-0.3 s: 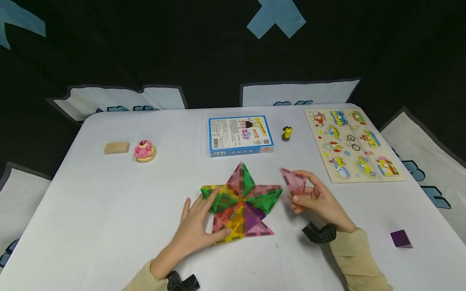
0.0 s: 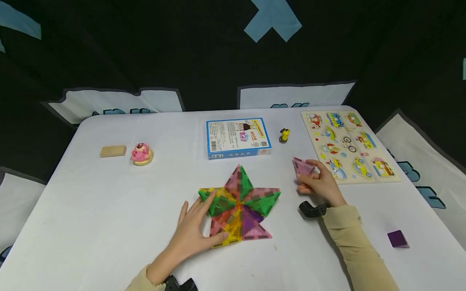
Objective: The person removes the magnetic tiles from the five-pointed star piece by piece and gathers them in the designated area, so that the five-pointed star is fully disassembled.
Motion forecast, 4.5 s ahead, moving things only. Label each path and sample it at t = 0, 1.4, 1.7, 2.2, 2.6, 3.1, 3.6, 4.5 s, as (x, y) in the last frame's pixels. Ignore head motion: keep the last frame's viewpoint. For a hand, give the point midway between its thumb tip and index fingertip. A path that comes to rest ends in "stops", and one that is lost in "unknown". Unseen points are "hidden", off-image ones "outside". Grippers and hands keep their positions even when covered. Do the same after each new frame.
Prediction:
pink triangular magnetic tile: (257, 233) (253, 237) (263, 199) (278, 170) stops
purple triangular magnetic tile: (250, 219) (250, 219) (250, 219) (250, 219) (250, 219) (249, 225) (314, 202) (322, 198)
right hand: (296, 169) (245, 239) (261, 207) (274, 169) (242, 209) (243, 221) (313, 193) (227, 221)

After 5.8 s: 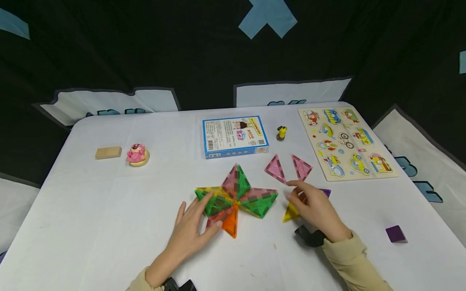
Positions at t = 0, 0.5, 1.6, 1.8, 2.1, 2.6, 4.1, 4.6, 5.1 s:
pink triangular magnetic tile: (218, 218) (217, 226) (344, 203) (341, 201) (345, 204) stops
orange triangular magnetic tile: (230, 222) (230, 222) (230, 222) (230, 222) (230, 222) (221, 225) (323, 233) stops
green triangular magnetic tile: (216, 205) (216, 205) (213, 205) (213, 205) (213, 205) (213, 206) (211, 206) (210, 219) (186, 179)
left hand: (212, 206) (209, 202) (206, 203) (205, 202) (206, 203) (205, 203) (201, 202) (198, 207) (177, 175)
right hand: (277, 192) (213, 220) (347, 193) (326, 190) (240, 224) (219, 225) (232, 203) (224, 201) (224, 201)

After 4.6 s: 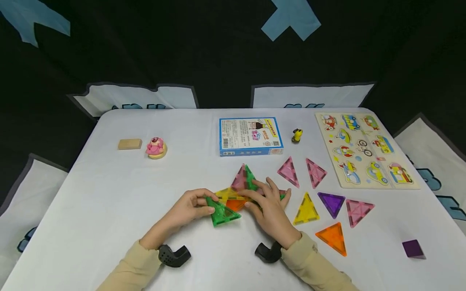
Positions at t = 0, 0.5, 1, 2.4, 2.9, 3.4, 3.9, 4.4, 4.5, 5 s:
green triangular magnetic tile: (221, 213) (201, 175) stops
yellow triangular magnetic tile: (227, 195) (227, 195) (225, 194) (168, 188) stops
orange triangular magnetic tile: (236, 205) (236, 205) (236, 205) (236, 205) (233, 201) (211, 199) stops
pink triangular magnetic tile: (240, 179) (240, 179) (240, 179) (240, 179) (240, 179) (240, 179) (240, 179) (242, 181) (242, 181) (239, 189)
left hand: (210, 202) (191, 170) (212, 196) (164, 180) (226, 203) (201, 201) (207, 198) (240, 177) (240, 178) (235, 181)

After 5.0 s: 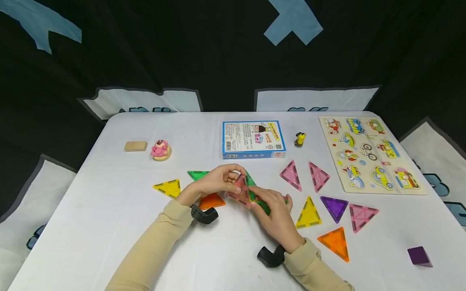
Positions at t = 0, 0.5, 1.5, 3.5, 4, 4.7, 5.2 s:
pink triangular magnetic tile: (240, 191) (154, 210) (152, 219) stops
green triangular magnetic tile: (250, 182) (250, 182) (249, 183) (140, 179) (132, 184) stops
yellow triangular magnetic tile: (242, 198) (242, 198) (242, 198) (242, 198) (246, 195) (136, 201) (120, 220)
left hand: (237, 183) (156, 201) (248, 185) (162, 177) (241, 194) (137, 201) (140, 203)
right hand: (243, 195) (243, 196) (246, 199) (247, 200) (247, 199) (249, 204) (250, 205)

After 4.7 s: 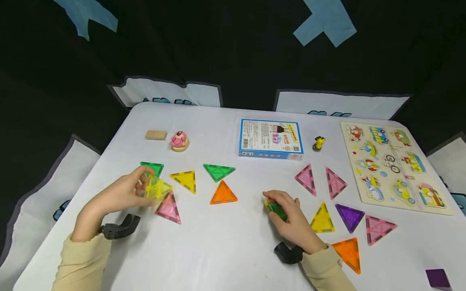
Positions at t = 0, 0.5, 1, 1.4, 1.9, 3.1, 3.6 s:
yellow triangular magnetic tile: (157, 188) (140, 205) stops
yellow triangular magnetic tile: (267, 204) (267, 204) (265, 200) (265, 202) (263, 208) (265, 176) (265, 176)
left hand: (156, 188) (158, 190) (261, 201) (261, 202) (249, 203) (258, 197) unknown

